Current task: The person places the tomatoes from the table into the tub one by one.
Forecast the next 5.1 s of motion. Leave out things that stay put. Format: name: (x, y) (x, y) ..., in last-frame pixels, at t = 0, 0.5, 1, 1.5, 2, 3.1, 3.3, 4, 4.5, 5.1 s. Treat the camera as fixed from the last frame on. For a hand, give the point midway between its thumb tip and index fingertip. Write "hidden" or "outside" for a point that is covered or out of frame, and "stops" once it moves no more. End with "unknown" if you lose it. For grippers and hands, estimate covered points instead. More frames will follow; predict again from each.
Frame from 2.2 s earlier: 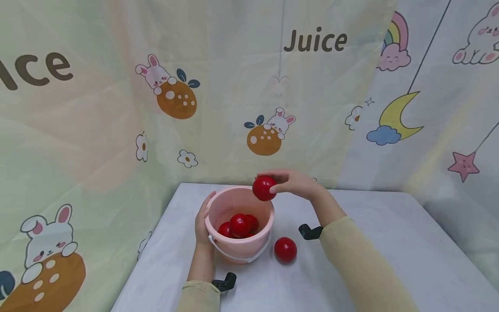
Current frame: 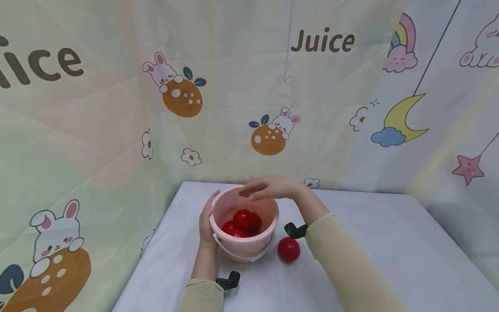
red tomato: (288, 250) (288, 250) (288, 250) (289, 249) (290, 249) (297, 224) (298, 205) (269, 181) (244, 195) (240, 209)
right hand: (245, 199) (280, 202) (284, 235) (282, 244) (283, 251) (291, 225) (291, 207) (262, 184) (238, 201) (230, 205)

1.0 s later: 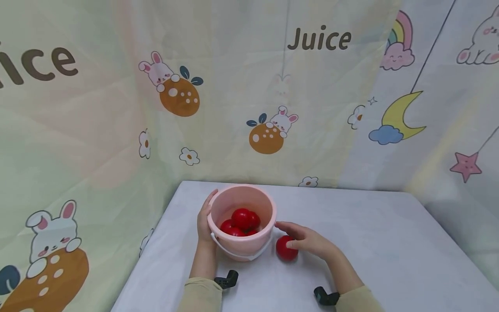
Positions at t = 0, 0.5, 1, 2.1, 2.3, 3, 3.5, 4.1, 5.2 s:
red tomato: (287, 248) (287, 248) (288, 248) (294, 222) (296, 204) (266, 180) (242, 194) (237, 208) (257, 224)
right hand: (282, 234) (280, 243) (281, 249) (289, 224) (289, 206) (259, 183) (236, 200) (227, 205) (277, 198)

